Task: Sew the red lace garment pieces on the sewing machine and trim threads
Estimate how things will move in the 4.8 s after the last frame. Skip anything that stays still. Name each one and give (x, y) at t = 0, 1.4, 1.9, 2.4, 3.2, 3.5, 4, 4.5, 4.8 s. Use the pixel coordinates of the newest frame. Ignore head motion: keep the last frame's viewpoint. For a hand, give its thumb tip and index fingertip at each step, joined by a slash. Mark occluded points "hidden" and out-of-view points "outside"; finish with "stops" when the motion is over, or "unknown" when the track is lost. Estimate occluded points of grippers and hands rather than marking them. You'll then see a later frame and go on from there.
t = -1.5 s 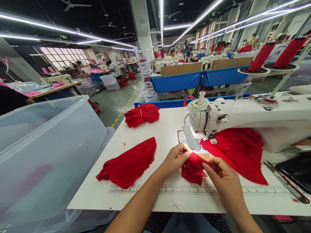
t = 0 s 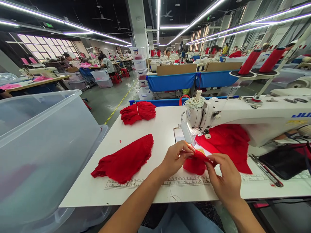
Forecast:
small red lace garment piece: (195, 163) (193, 169) (168, 185) (176, 157) (177, 155) (176, 150) (172, 144) (173, 142) (174, 141)
left hand: (193, 152)/(190, 156) (195, 156)/(198, 159) (185, 164)/(183, 170) (184, 146)/(184, 147) (185, 143)/(184, 142) (172, 129)/(176, 127) (181, 150)/(183, 154) (184, 148)/(187, 150) (184, 148)/(186, 151)
right hand: (208, 160)/(206, 159) (207, 162)/(207, 164) (187, 176)/(191, 182) (189, 159)/(188, 163) (194, 151)/(187, 153) (193, 151)/(187, 153) (194, 153)/(187, 153) (194, 153)/(190, 155) (196, 152)/(191, 156)

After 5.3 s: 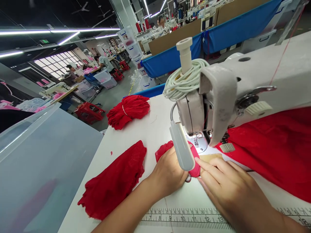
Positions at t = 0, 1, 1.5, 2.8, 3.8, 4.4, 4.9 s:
small red lace garment piece: (193, 162) (193, 160) (194, 159) (195, 155) stops
left hand: (189, 163)/(191, 166) (186, 160)/(190, 171) (188, 160)/(191, 166) (191, 161)/(197, 145) (189, 155)/(197, 148) (189, 152)/(193, 152) (191, 154)/(196, 149)
right hand: (207, 174)/(202, 180) (205, 171)/(195, 165) (205, 170)/(196, 166) (206, 167)/(198, 159) (202, 170)/(195, 161) (206, 167)/(196, 161) (209, 168)/(198, 165)

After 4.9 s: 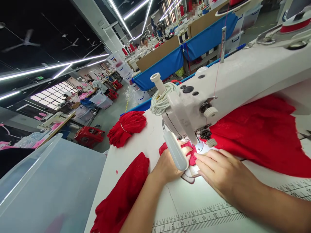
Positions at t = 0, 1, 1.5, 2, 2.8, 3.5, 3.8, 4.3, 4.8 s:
left hand: (189, 156)/(193, 150) (189, 157)/(193, 150) (189, 158)/(193, 151) (187, 151)/(192, 156) (190, 146)/(188, 156) (197, 161)/(194, 162) (192, 162)/(192, 163) (190, 159)/(192, 157) (192, 162)/(196, 154)
right hand: (206, 165)/(197, 165) (209, 164)/(205, 173) (209, 163)/(205, 172) (206, 155)/(200, 157) (202, 153)/(195, 150) (199, 157)/(199, 164) (205, 160)/(198, 163) (207, 162)/(198, 163) (212, 161)/(200, 164)

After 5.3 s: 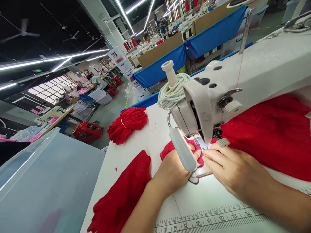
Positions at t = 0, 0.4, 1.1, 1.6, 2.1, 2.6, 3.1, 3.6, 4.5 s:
left hand: (201, 161)/(200, 154) (197, 161)/(200, 152) (202, 166)/(199, 158) (195, 160)/(197, 153) (193, 159)/(196, 156) (196, 161)/(199, 156) stops
right hand: (218, 160)/(207, 162) (218, 160)/(206, 161) (218, 163)/(204, 164) (219, 165)/(206, 169) (219, 164)/(206, 168) (214, 167)/(210, 174) (216, 165)/(205, 169) (214, 165)/(206, 169) (215, 160)/(205, 164)

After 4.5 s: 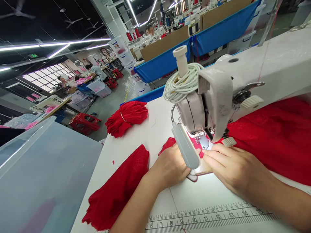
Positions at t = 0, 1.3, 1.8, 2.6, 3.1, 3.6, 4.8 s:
left hand: (195, 160)/(198, 154) (194, 159)/(197, 155) (195, 159)/(201, 152) (195, 159)/(198, 151) (192, 157)/(195, 155) (190, 156)/(192, 156) (192, 157)/(192, 153)
right hand: (217, 160)/(205, 163) (218, 164)/(209, 170) (216, 164)/(205, 166) (215, 160)/(207, 163) (216, 159)/(207, 163) (215, 159)/(207, 163) (217, 157)/(207, 159)

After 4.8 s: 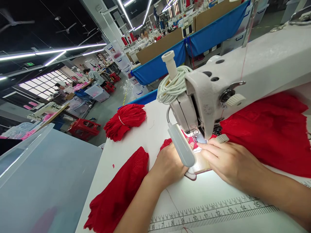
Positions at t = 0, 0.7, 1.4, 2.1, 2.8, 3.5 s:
small red lace garment piece: (191, 143) (192, 143) (190, 196) (190, 221) (196, 226) outside
left hand: (190, 156)/(190, 152) (191, 156)/(191, 151) (185, 180)/(188, 173) (185, 181)/(185, 179) (190, 180)/(189, 186) (217, 217)/(205, 194)
right hand: (214, 154)/(204, 157) (214, 154)/(203, 157) (213, 160)/(205, 163) (210, 199)/(206, 195) (222, 198)/(222, 199) (227, 194)/(216, 185)

